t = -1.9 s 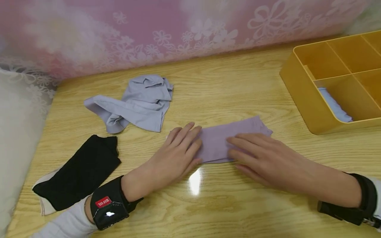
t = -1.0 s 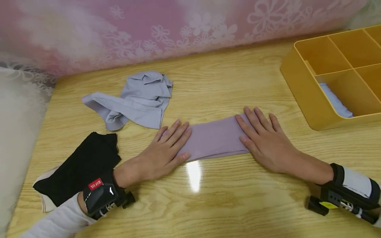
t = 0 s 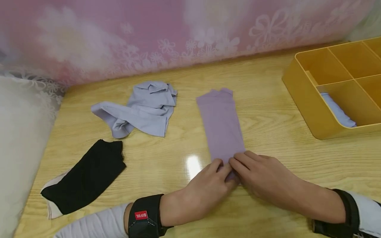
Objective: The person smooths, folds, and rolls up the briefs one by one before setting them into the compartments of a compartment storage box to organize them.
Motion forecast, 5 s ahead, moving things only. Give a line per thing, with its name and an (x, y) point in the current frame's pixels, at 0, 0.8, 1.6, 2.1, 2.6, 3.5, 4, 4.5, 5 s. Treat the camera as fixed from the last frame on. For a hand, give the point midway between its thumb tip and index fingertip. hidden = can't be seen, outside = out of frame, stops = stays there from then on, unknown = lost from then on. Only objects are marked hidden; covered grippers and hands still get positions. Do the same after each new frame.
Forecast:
purple briefs: (223, 132) (225, 136) (224, 136) (225, 138) (223, 132) (224, 132) (224, 136) (228, 138) (228, 154)
left hand: (234, 179) (229, 187) (228, 164) (222, 172) (224, 159) (219, 160) (222, 145) (225, 153) (224, 150)

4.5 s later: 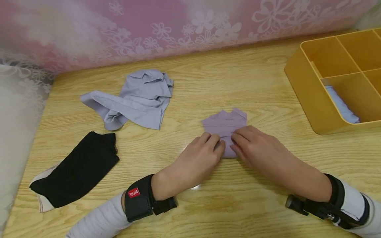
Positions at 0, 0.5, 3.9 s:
purple briefs: (226, 132) (226, 149) (327, 82)
left hand: (222, 148) (222, 146) (106, 91)

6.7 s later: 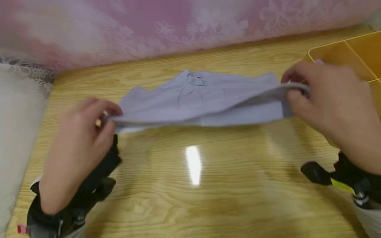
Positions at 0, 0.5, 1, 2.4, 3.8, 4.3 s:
gray-blue boxer briefs: (204, 100) (217, 152) (223, 172) (238, 144) (236, 134) (225, 111)
left hand: (121, 115) (155, 193) (152, 186) (219, 211) (190, 135) (180, 92)
right hand: (292, 86) (284, 193) (274, 233) (271, 200) (286, 101) (247, 63)

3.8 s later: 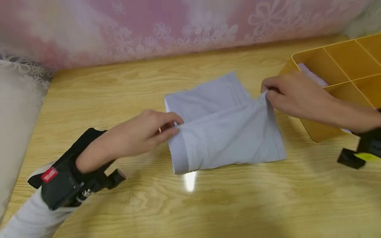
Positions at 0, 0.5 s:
gray-blue boxer briefs: (225, 129) (217, 109)
left hand: (184, 130) (174, 91)
right hand: (270, 99) (237, 65)

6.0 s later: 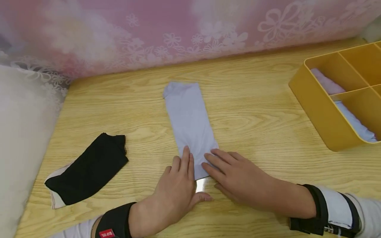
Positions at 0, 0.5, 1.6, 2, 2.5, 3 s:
gray-blue boxer briefs: hidden (194, 132) (196, 128) (196, 127) (196, 126) (196, 123)

